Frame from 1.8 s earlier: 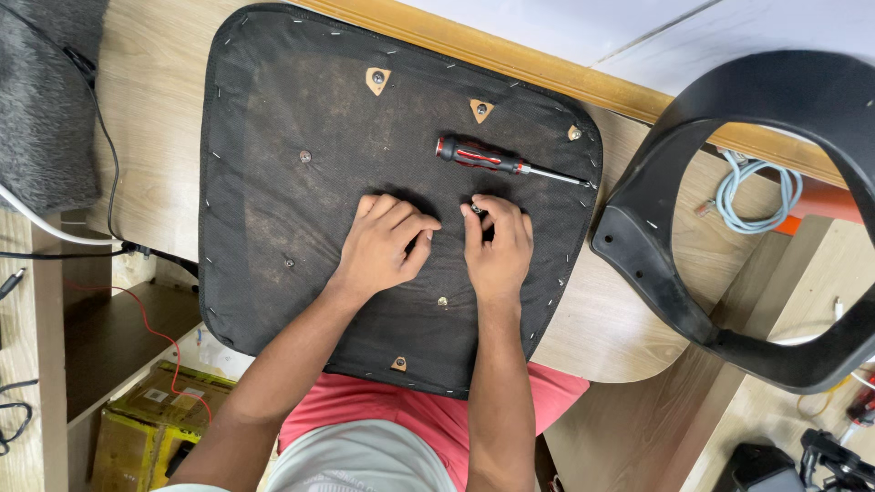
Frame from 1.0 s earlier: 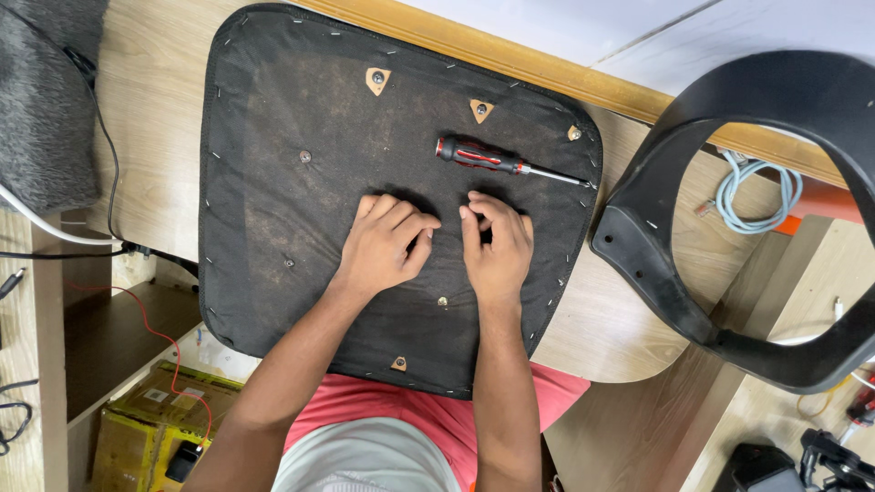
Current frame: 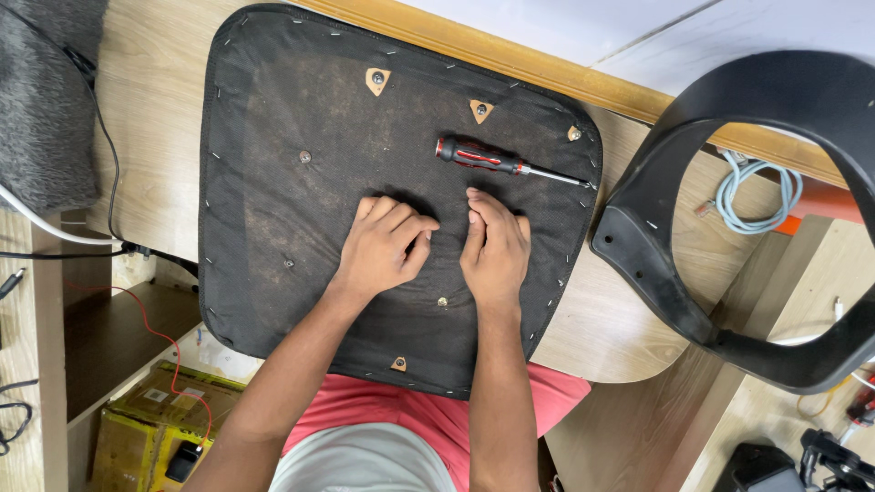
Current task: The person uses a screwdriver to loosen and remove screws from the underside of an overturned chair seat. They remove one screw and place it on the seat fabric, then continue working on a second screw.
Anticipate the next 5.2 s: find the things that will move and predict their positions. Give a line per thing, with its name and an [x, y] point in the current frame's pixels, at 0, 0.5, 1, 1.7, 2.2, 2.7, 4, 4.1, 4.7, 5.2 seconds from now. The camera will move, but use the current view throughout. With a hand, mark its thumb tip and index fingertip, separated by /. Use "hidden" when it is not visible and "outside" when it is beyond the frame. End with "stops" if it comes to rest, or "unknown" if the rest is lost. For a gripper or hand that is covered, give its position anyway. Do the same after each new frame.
left hand: [427, 232]/[433, 227] [427, 233]/[433, 228] [427, 232]/[433, 227] [428, 230]/[434, 226] [428, 231]/[434, 226] [428, 230]/[434, 226] [428, 230]/[433, 225] [428, 229]/[433, 222] [453, 179]/[426, 112] [385, 110]/[359, 51]
right hand: [472, 211]/[474, 200] [470, 212]/[483, 200] [467, 211]/[486, 197] [463, 215]/[477, 205] [470, 209]/[478, 202] [469, 213]/[478, 196] [491, 210]/[502, 171] [492, 214]/[498, 176] [487, 205]/[491, 179] [488, 199]/[505, 171]

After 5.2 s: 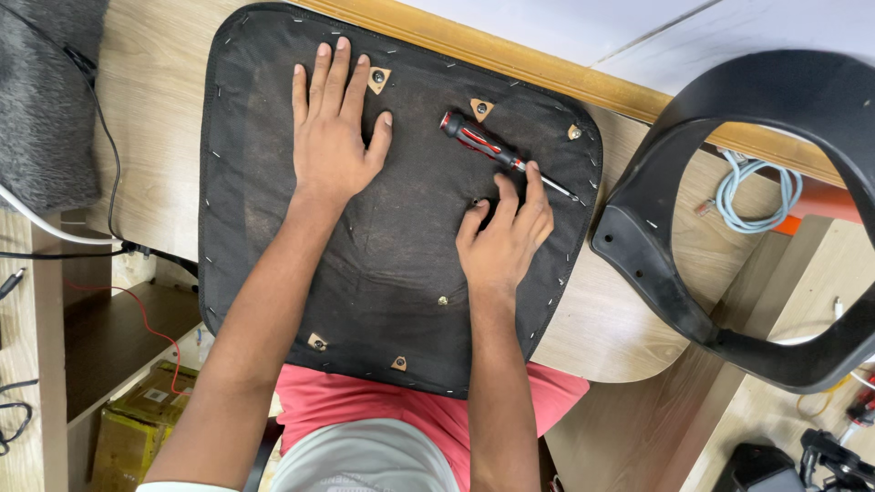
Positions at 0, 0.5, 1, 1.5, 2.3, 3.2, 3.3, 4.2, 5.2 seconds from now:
red and black screwdriver: [505, 156] [496, 161] [485, 193] [480, 193] [471, 206] [530, 190] [504, 162] [500, 106] [500, 109]
left hand: [386, 112]/[361, 53] [383, 118]/[369, 68] [382, 144]/[371, 90] [374, 163]/[369, 118] [375, 168]/[370, 121] [440, 175]/[442, 129] [451, 163]/[451, 117] [481, 130]/[480, 111] [476, 108]/[472, 104]
right hand: [487, 201]/[504, 173] [497, 175]/[521, 162] [489, 200]/[511, 191] [481, 206]/[503, 191] [474, 217]/[490, 200] [502, 192]/[511, 171] [492, 159]/[493, 143] [487, 110]/[486, 101] [485, 108]/[488, 95]

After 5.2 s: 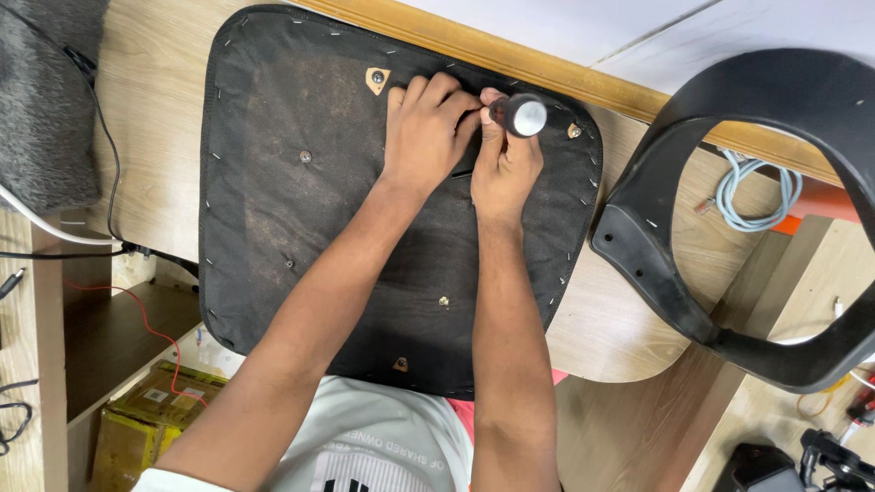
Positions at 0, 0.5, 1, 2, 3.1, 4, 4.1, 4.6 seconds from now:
red and black screwdriver: [502, 111] [508, 117] [517, 126] [478, 111] [514, 109] [497, 103] [479, 113] hidden
left hand: [478, 110]/[473, 106] [479, 112]/[480, 99] [479, 112]/[475, 106] [470, 123]/[469, 101] [472, 117]/[465, 116] [467, 114]/[463, 111] [471, 115]/[461, 118] [468, 116]/[458, 122]
right hand: [487, 110]/[489, 97] [492, 113]/[489, 99] [494, 117]/[492, 96] [460, 113]/[515, 72] [484, 65]/[502, 77] [441, 69]/[472, 102] [425, 88]/[456, 109] [425, 113]/[435, 132]

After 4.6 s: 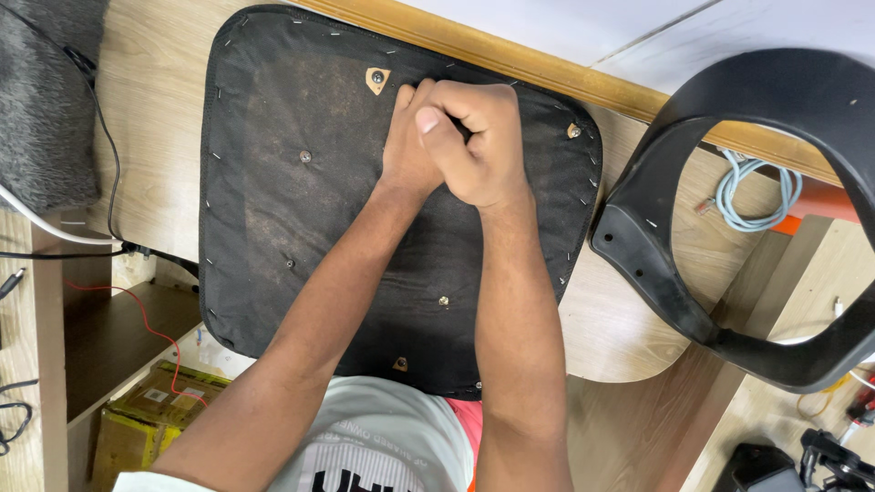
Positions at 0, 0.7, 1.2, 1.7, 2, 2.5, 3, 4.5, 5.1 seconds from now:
red and black screwdriver: hidden hidden [496, 92] [503, 101] [507, 107] [522, 112] [527, 87] [496, 111] [510, 104]
left hand: [467, 117]/[457, 123] [473, 117]/[473, 104] [485, 109]/[474, 100] [473, 115]/[469, 103] [472, 115]/[466, 108] [479, 110]/[472, 109] [480, 109]/[470, 107] [473, 114]/[462, 115] [476, 107]/[469, 106]
right hand: [423, 115]/[434, 133] [545, 57]/[495, 86] [507, 32]/[494, 66] [532, 59]/[493, 98] [475, 66]/[474, 81] [515, 63]/[499, 94] [494, 54]/[490, 94] [460, 104]/[493, 80] [480, 102]/[497, 95]

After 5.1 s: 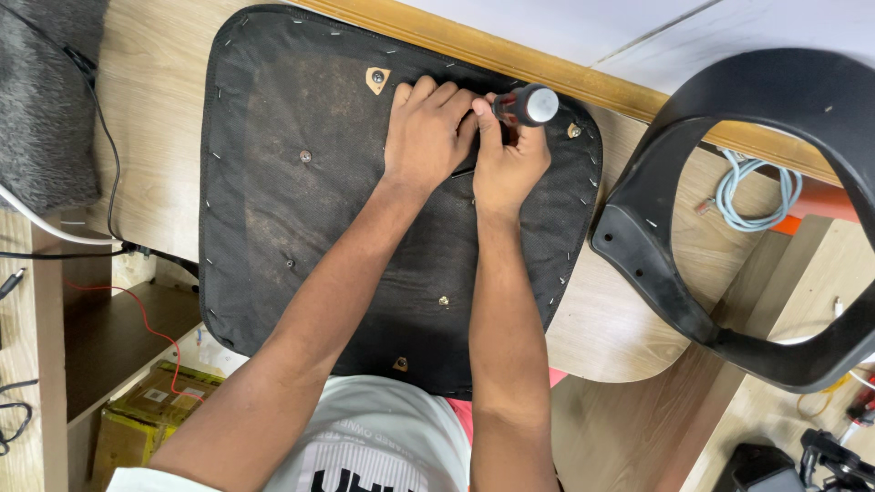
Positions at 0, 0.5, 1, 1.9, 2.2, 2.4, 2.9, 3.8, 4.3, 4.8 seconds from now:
red and black screwdriver: [511, 107] [516, 94] [523, 96] [527, 89] [524, 103] [521, 110] [542, 129] [515, 165] [491, 156] [488, 154]
right hand: [482, 104]/[498, 97] [490, 101]/[486, 86] [495, 102]/[493, 83] [497, 102]/[501, 78] [486, 101]/[501, 77] [489, 106]/[499, 77] [506, 112]/[506, 99] [496, 116]/[498, 106] [483, 111]/[489, 104] [482, 111]/[489, 108]

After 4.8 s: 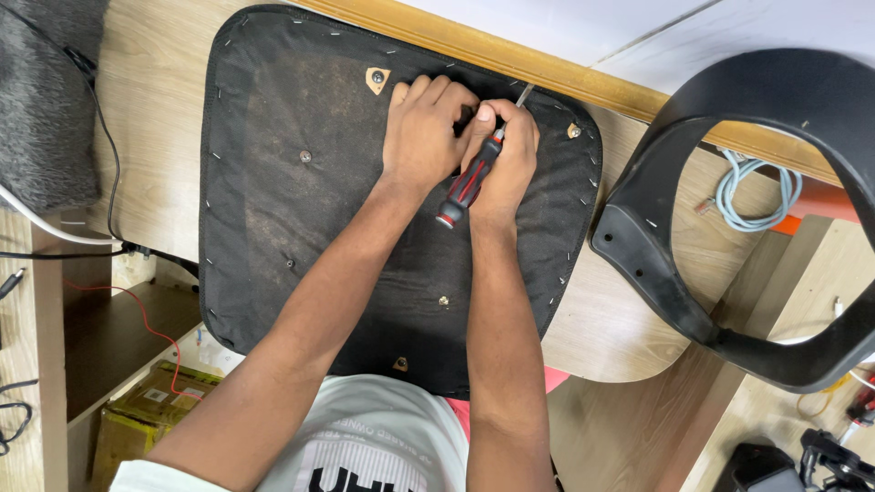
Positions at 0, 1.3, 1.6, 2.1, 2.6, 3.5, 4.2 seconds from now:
left hand: [487, 110]/[471, 111] [489, 108]/[480, 109] [487, 112]/[483, 96] [485, 113]/[482, 103] [486, 114]/[476, 107] [484, 107]/[476, 112] [478, 115]/[484, 100]

